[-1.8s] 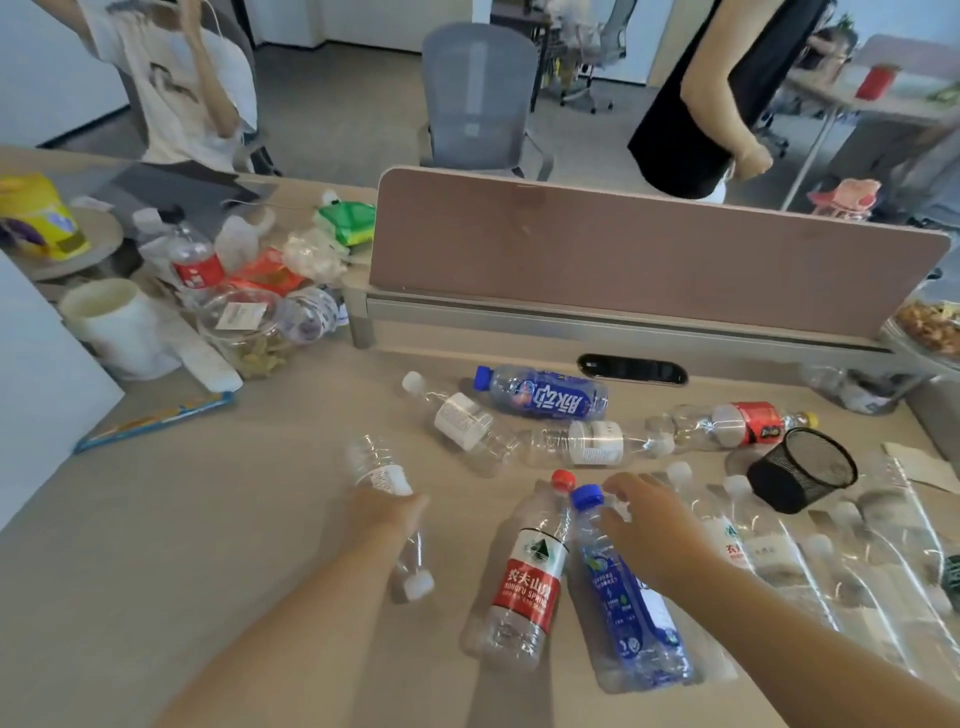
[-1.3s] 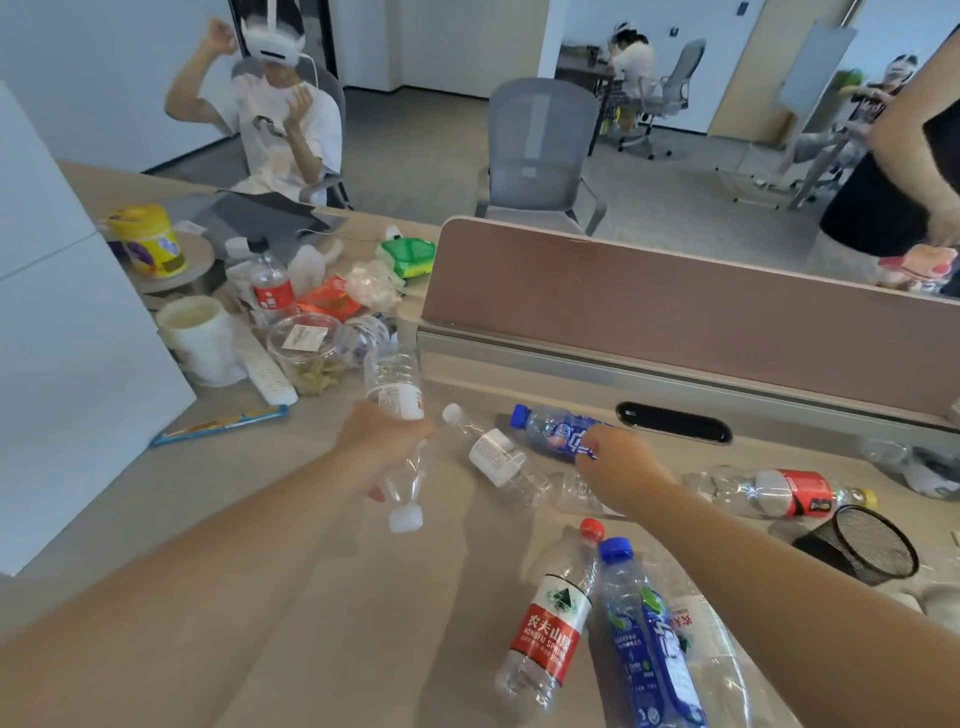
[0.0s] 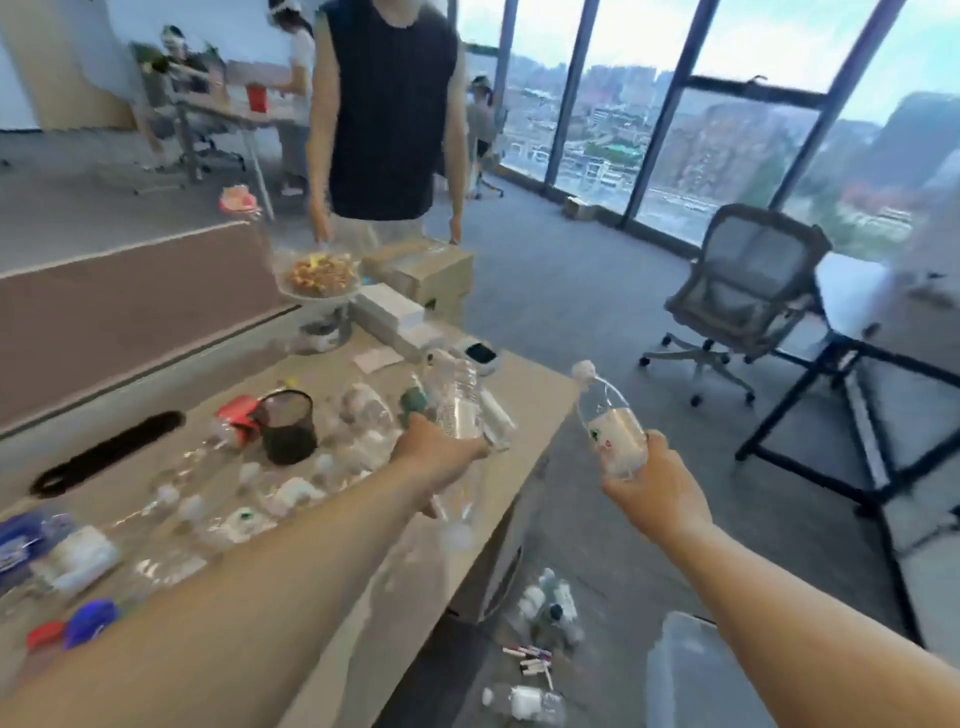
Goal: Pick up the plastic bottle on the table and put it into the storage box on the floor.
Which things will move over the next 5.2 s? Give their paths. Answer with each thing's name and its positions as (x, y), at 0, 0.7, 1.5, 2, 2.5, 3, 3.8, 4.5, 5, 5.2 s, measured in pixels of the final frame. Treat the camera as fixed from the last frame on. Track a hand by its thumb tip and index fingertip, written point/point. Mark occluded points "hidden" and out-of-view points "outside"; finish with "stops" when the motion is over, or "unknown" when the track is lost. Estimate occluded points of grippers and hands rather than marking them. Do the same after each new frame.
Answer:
clear bottle with white label and white cap: (456, 447) outside (717, 701) stops
clear bottle with white label and white cap: (615, 435) outside outside outside stops
water bottle with red cap and red label: outside outside outside outside outside outside outside (123, 482) (703, 545) (784, 630)
blue drink bottle: (177, 654) (177, 654) (177, 654) (177, 654) (177, 654) (177, 654) (177, 654) (314, 455) outside outside
left hand: (498, 441)/(434, 420) outside (755, 649)/(707, 627) (688, 560)/(663, 554) (386, 435)/(369, 441) (78, 643)/(24, 690) outside (186, 484)/(146, 492) (747, 551)/(687, 540) (812, 635)/(767, 635)
right hand: (609, 470)/(636, 449) outside outside (806, 719)/outside (529, 472)/(536, 476) (280, 512)/(286, 500) (150, 595)/(177, 590) (295, 511)/(322, 440) (830, 718)/outside outside

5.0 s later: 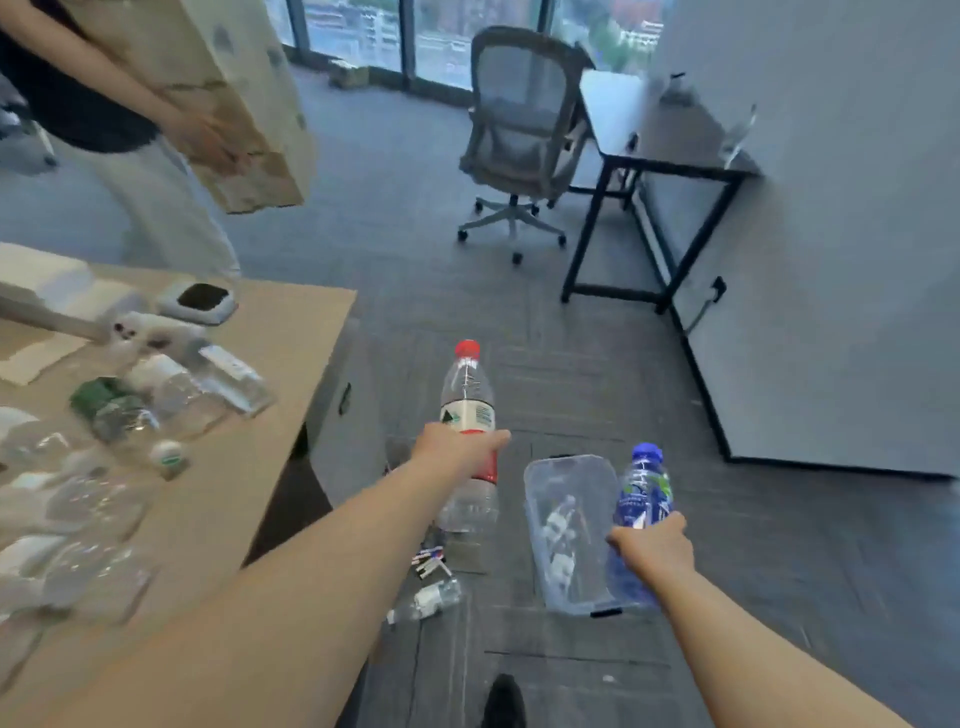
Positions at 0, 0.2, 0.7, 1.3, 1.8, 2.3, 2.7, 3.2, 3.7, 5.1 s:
water bottle with red cap and red label: (468, 440) (541, 489) (500, 545) (585, 515) (580, 522) stops
blue drink bottle: (642, 518) (663, 630) (623, 556) (600, 563) stops
clear bottle with white label and white cap: outside outside outside outside outside outside outside outside outside (599, 458)
clear bottle with white label and white cap: outside outside outside outside outside outside outside outside outside (678, 489)
left hand: (508, 429)/(461, 436) (594, 467)/(565, 480) (606, 527)/(562, 525) (633, 468)/(585, 460) (410, 434)/(363, 436) outside outside outside outside (601, 467)/(550, 453)
right hand: (612, 539)/(659, 527) (658, 616)/(696, 616) (666, 526)/(684, 529) (717, 616)/(721, 635) (516, 488)/(526, 496) outside outside outside outside (670, 497)/(701, 499)

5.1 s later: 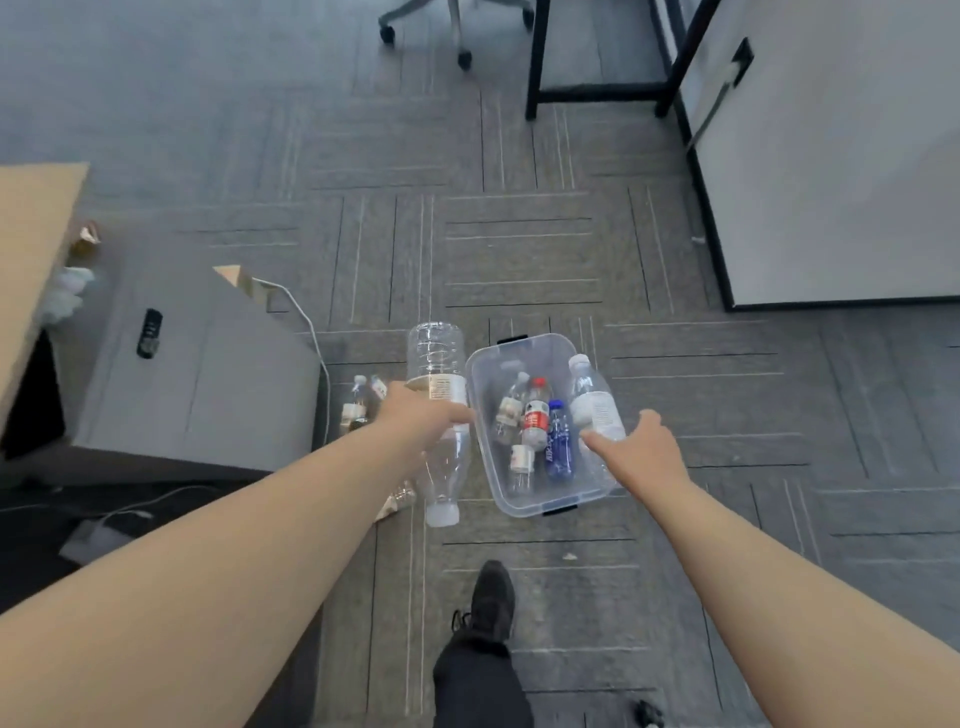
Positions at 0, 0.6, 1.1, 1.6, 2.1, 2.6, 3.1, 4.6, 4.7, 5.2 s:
clear bottle with white label and white cap: (439, 417) (499, 420) (536, 463) stops
clear bottle with white label and white cap: (595, 420) (570, 410) stops
clear bottle with white label and white cap: outside outside outside outside outside outside outside (420, 449) (424, 455) (524, 418)
clear bottle with white label and white cap: outside outside outside outside outside outside outside (587, 407) (566, 411) hidden
left hand: (471, 412)/(410, 389) (528, 389)/(463, 397) (160, 375)/(107, 391) outside outside outside outside (460, 445)/(394, 437) (466, 446)/(397, 445) (542, 387)/(469, 392)
right hand: (583, 432)/(637, 421) (639, 481)/(668, 487) (395, 418)/(418, 430) outside outside outside outside (575, 407)/(626, 389) (581, 414)/(621, 405) (678, 474)/(705, 467)

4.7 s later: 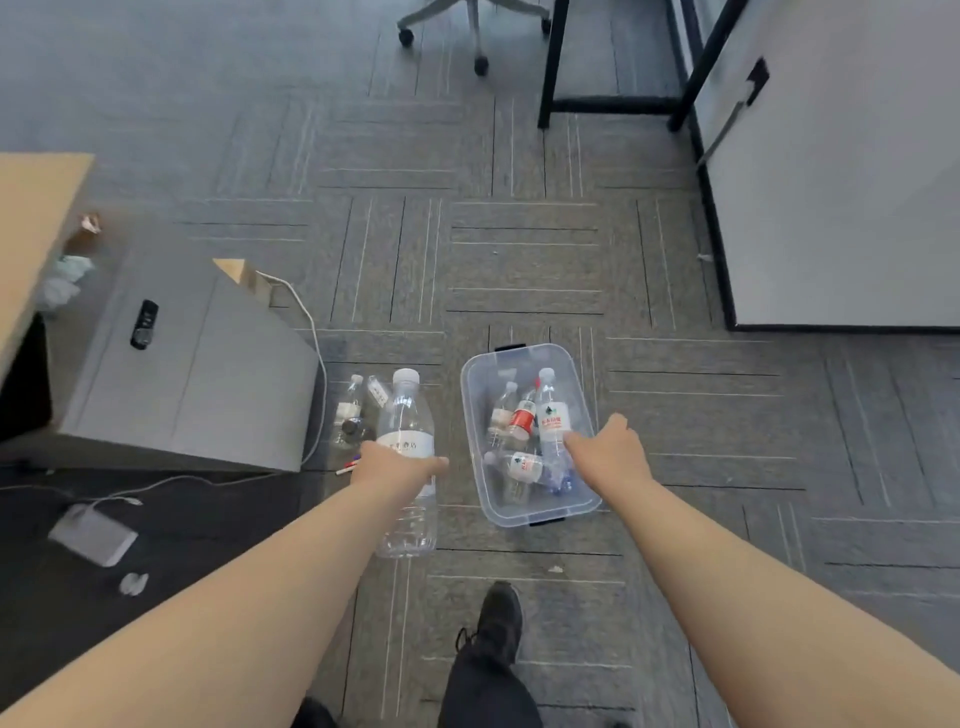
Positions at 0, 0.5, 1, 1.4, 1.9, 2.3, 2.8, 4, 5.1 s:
clear bottle with white label and white cap: (405, 462) (505, 427) stops
clear bottle with white label and white cap: outside outside outside outside outside outside outside outside (414, 460)
clear bottle with white label and white cap: outside outside outside outside outside outside outside outside (606, 437)
left hand: (448, 456)/(380, 451) (525, 401)/(454, 402) (71, 364)/(26, 373) outside outside outside outside outside (460, 439)/(402, 462)
right hand: (566, 430)/(608, 422) (660, 496)/(688, 491) (410, 428)/(420, 427) outside outside outside outside outside (611, 464)/(656, 441)

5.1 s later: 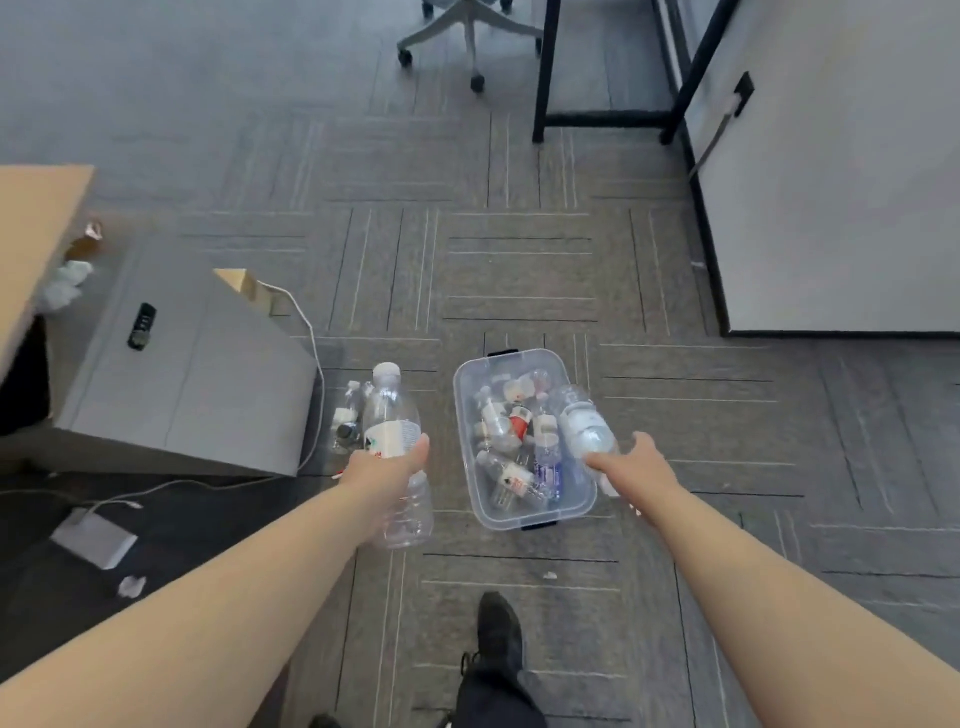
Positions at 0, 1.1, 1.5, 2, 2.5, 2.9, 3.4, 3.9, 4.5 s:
clear bottle with green label: outside outside outside outside outside outside outside outside (125, 494)
clear bottle with white label and white cap: outside outside outside outside outside outside outside outside (572, 609)
left hand: (437, 432)/(384, 457) (63, 342)/(30, 371) outside outside outside outside outside outside (241, 474)/(197, 409)
right hand: (586, 458)/(633, 437) (418, 379)/(434, 393) outside outside outside outside outside outside (528, 642)/(605, 591)

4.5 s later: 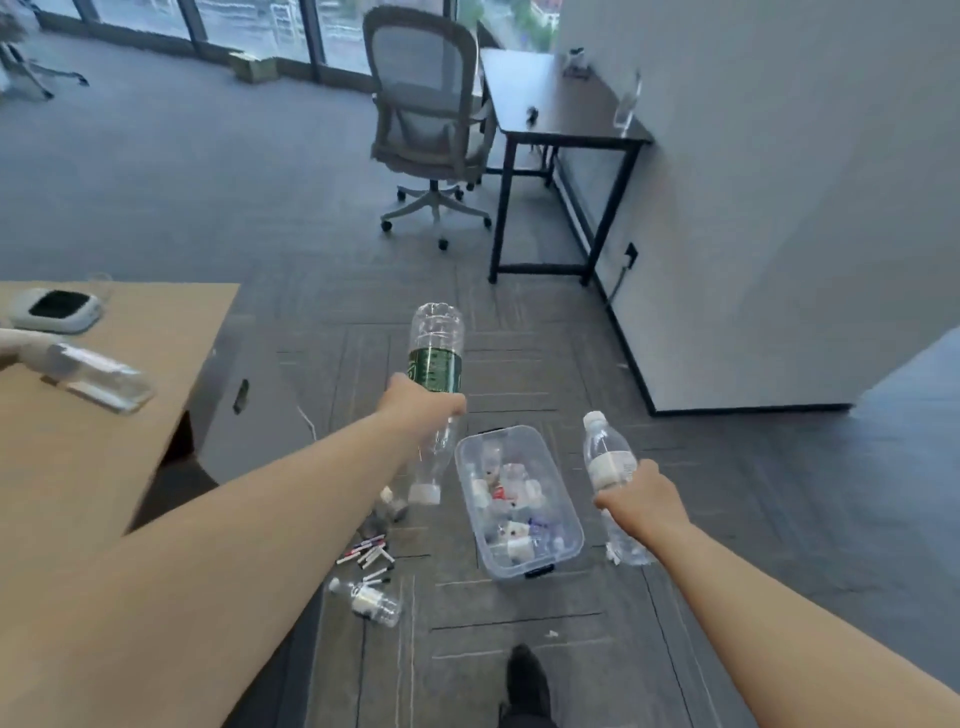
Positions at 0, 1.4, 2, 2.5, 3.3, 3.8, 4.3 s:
clear bottle with green label: (434, 393) (507, 478) (488, 507) stops
clear bottle with white label and white cap: (617, 483) (544, 429) hidden hidden hidden hidden hidden
clear bottle with wide gray cap: (93, 375) (93, 375) (93, 375) (93, 375) (54, 390) outside outside
left hand: (459, 403)/(410, 387) (526, 424)/(478, 441) (147, 413)/(118, 442) outside outside outside outside
right hand: (599, 500)/(630, 479) (634, 465)/(642, 472) (322, 380)/(331, 384) (143, 404)/(156, 402) (46, 420)/(21, 361) outside outside

